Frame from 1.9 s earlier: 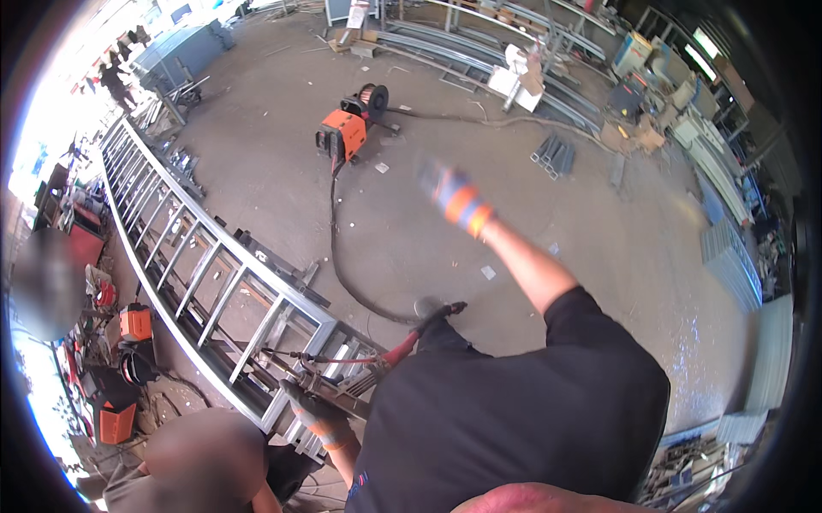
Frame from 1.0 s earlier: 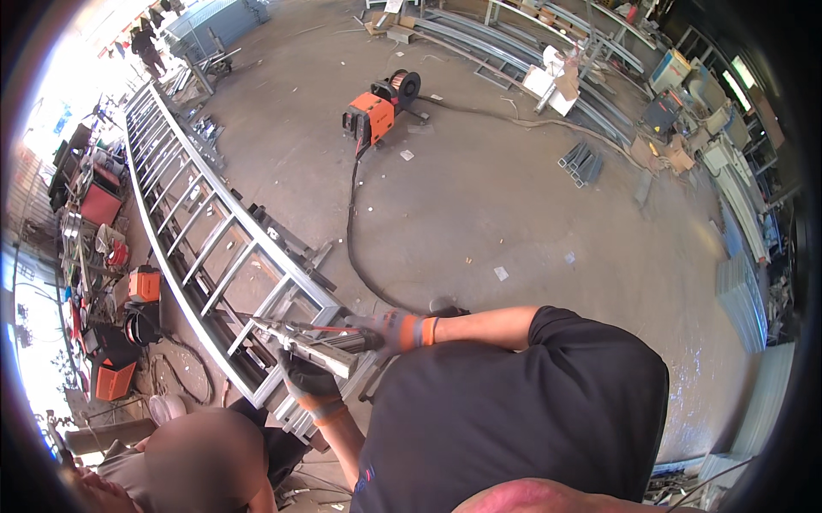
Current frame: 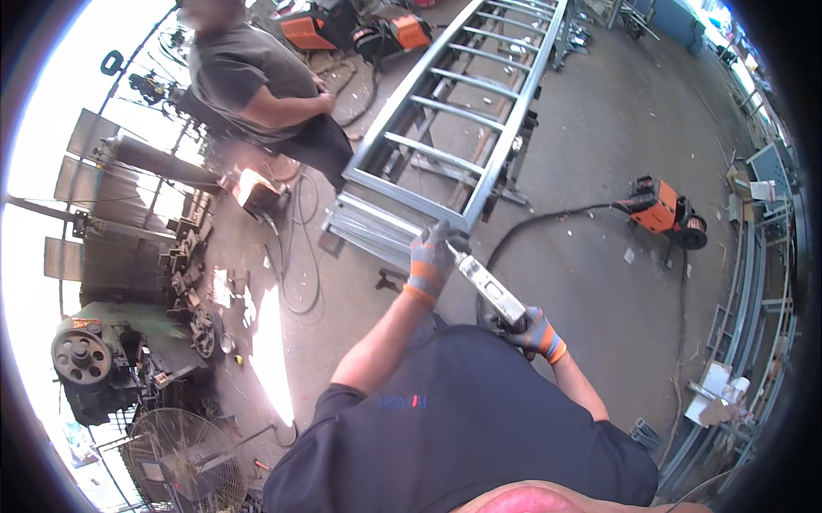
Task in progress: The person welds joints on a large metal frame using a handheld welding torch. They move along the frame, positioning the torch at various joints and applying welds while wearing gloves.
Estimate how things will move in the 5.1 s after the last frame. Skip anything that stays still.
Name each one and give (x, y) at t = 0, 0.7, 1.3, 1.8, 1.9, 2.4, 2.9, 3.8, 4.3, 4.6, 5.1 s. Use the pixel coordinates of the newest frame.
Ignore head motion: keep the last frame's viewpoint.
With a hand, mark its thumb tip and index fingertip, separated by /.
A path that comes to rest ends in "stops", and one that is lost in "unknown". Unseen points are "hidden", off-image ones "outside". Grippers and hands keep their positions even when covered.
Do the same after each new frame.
silver handheld welding torch: (488, 287) (457, 285) (512, 288) (553, 266) (548, 271) (511, 290) (517, 334) (522, 339) (528, 350) (517, 346) (498, 337)
dark metal hammer: hidden hidden hidden hidden hidden hidden hidden hidden (342, 260) (329, 271) (271, 288)
left hand: (444, 225)/(455, 227) (409, 211)/(421, 216) (465, 222)/(486, 224) (464, 259)/(470, 230) (460, 258)/(469, 233) (451, 204)/(442, 211) (456, 199)/(449, 194) (410, 202)/(408, 195) (348, 260)/(346, 258) (311, 289)/(317, 283) (277, 279)/(276, 271)
right hand: (501, 337)/(497, 315) (454, 302)/(460, 266) (503, 308)/(514, 265) (541, 284)/(551, 244) (530, 285)/(548, 245) (500, 297)/(512, 279) (500, 339)/(521, 317) (505, 347)/(520, 328) (515, 362)/(522, 340) (500, 359)/(514, 336) (486, 354)/(495, 332)

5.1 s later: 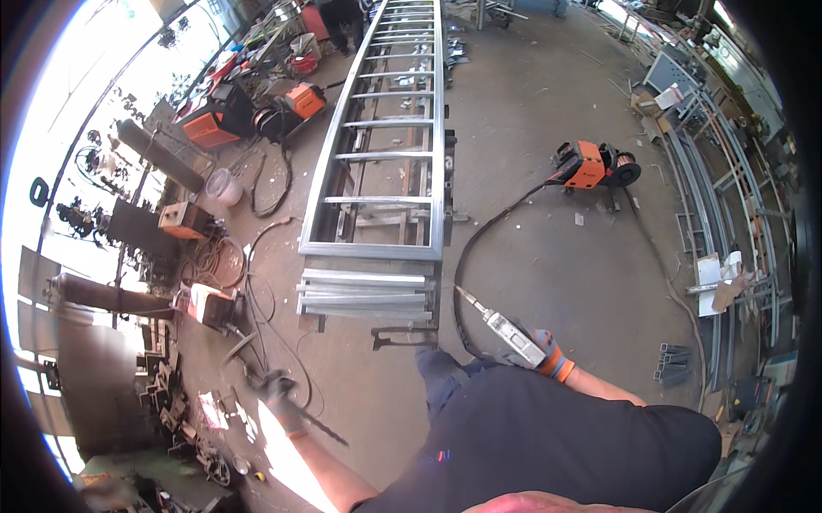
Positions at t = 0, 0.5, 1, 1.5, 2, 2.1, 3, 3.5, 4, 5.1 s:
silver handheld welding torch: (512, 337) (535, 360) (534, 372) (532, 367) (536, 366) (539, 366) (549, 357) (552, 351) (552, 338) (529, 332)
dark metal hammer: (272, 389) (380, 327) (395, 256) (409, 277) (400, 257) (358, 249) (258, 258) (276, 358) (303, 384) (315, 355)
left hand: (275, 377)/(270, 370) (382, 353)/(383, 356) (395, 298)/(400, 297) (403, 294)/(391, 299) (399, 283)/(390, 291) (386, 288)/(382, 290) (300, 285)/(295, 286) (278, 336)/(283, 330) (313, 371)/(301, 365) (350, 384)/(342, 381)
right hand: (509, 357)/(507, 335) (519, 374)/(533, 344) (514, 382)/(532, 353) (512, 376)/(529, 347) (522, 375)/(535, 347) (524, 375)/(537, 347) (542, 372)/(544, 354) (543, 367)/(548, 343) (537, 360)/(540, 341) (521, 352)/(522, 333)

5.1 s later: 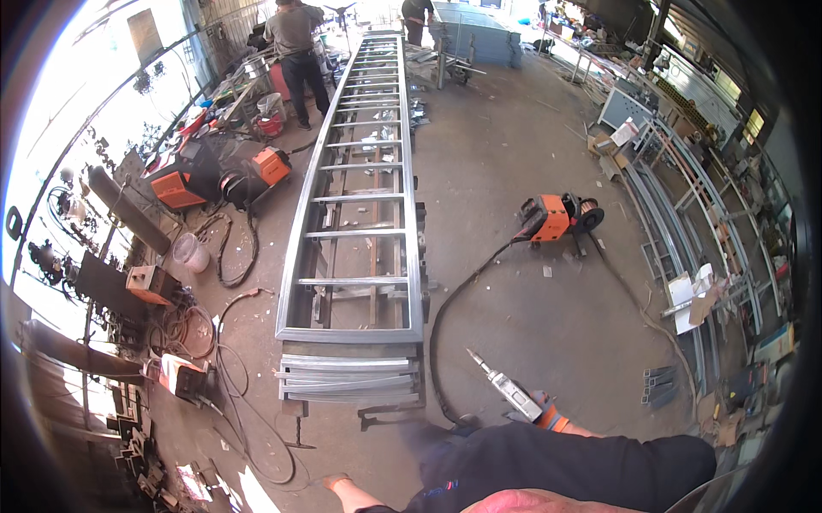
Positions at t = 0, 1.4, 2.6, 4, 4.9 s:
silver handheld welding torch: (514, 395) (530, 409) (498, 324) (390, 286) (388, 286)
left hand: (337, 459)/(328, 457) (386, 314)/(376, 323) (382, 330)/(372, 331) (387, 344)/(386, 340) (390, 345)/(389, 340)
right hand: (509, 415)/(507, 396) (516, 428)/(529, 403) (495, 325)/(488, 313) (384, 295)/(393, 299) (381, 297)/(391, 302)

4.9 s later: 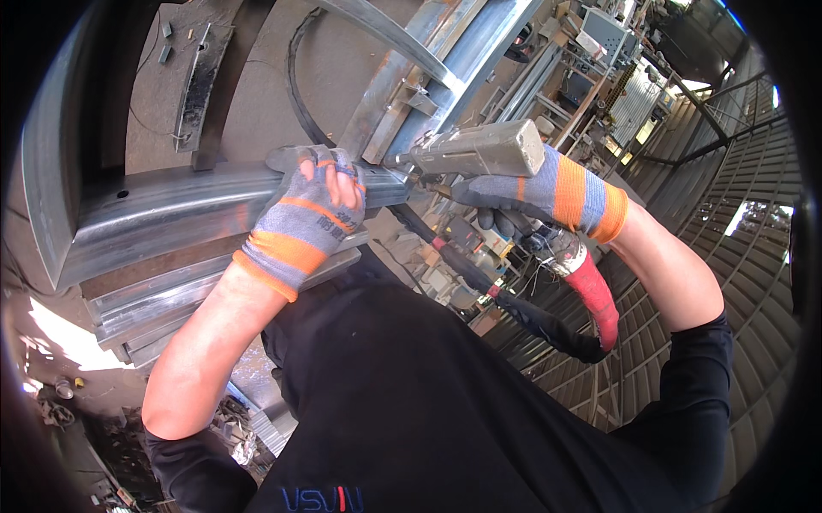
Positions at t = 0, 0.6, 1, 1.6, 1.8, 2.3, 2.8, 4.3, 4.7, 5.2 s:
silver handheld welding torch: (475, 151) (471, 145) (474, 147) (477, 154) (478, 156) (485, 162) (494, 168) (567, 211) (552, 244) (506, 278)
left hand: (339, 188)/(337, 173) (344, 187)/(337, 179) (343, 188)/(337, 179) (343, 188)/(339, 176) (345, 186)/(338, 178) (341, 187)/(336, 180) (344, 186)/(336, 184) (321, 195)/(334, 172) (306, 199)/(312, 175) (317, 209)/(295, 174)
right hand: (466, 193)/(441, 165) (461, 188)/(441, 167) (461, 194)/(438, 166) (472, 203)/(445, 171) (471, 202)/(442, 168) (479, 210)/(452, 171) (491, 217)/(467, 181) (548, 269)/(544, 203) (514, 255)/(507, 217) (527, 272)/(487, 247)

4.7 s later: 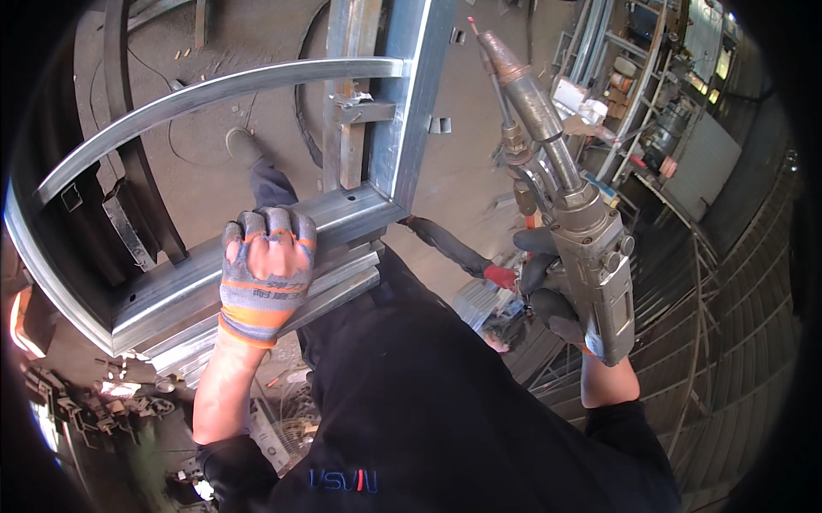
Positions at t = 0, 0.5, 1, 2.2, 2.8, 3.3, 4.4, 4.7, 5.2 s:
silver handheld welding torch: (591, 256) (550, 287) (562, 261) (508, 256) (507, 253) (510, 258) (503, 259) stops
left hand: (291, 241)/(289, 219) (313, 242)/(273, 222) (201, 155)/(171, 161) (213, 159)/(180, 165) (213, 158)/(178, 164) (206, 163)/(180, 167) (203, 162)/(170, 164) (201, 159)/(165, 162) (199, 161)/(163, 161)
right hand: (530, 279)/(532, 219) (579, 277)/(523, 251) (559, 289)/(540, 246) (502, 285)/(490, 235) (499, 287)/(484, 238) (498, 288)/(485, 245) (505, 292)/(481, 238) (499, 285)/(484, 246) (489, 289)/(481, 247)

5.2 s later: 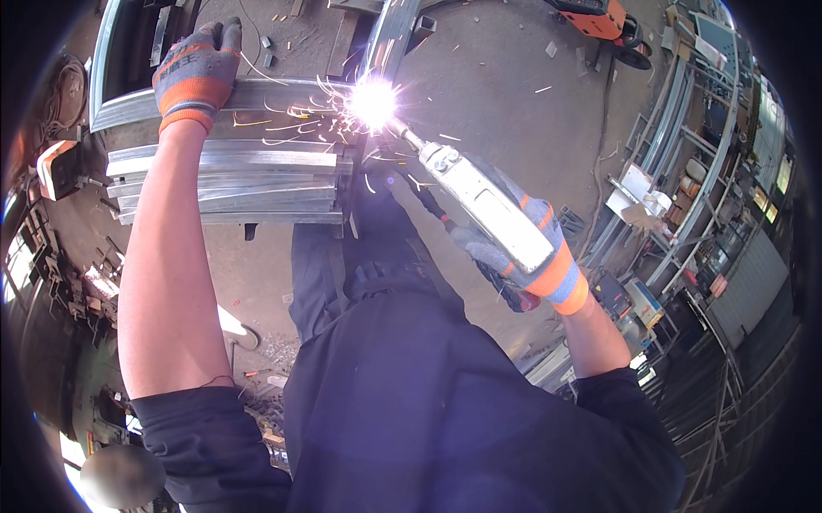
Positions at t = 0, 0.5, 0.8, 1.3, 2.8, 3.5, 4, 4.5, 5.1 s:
silver handheld welding torch: (485, 205) (484, 215) (483, 219) (482, 224) (584, 163) hidden hidden hidden (88, 47)
left hand: (234, 27)/(214, 30) (233, 24)/(213, 27) (231, 25)/(210, 26) (231, 25)/(210, 22) (163, 70)/(121, 93) (153, 66)/(142, 92) (171, 73)/(154, 101) (173, 68)/(166, 91) (177, 67)/(158, 104)
right hand: (465, 248)/(462, 176) (470, 253)/(463, 189) (463, 254)/(465, 178) (471, 259)/(463, 197) (574, 205)/(573, 140) unknown

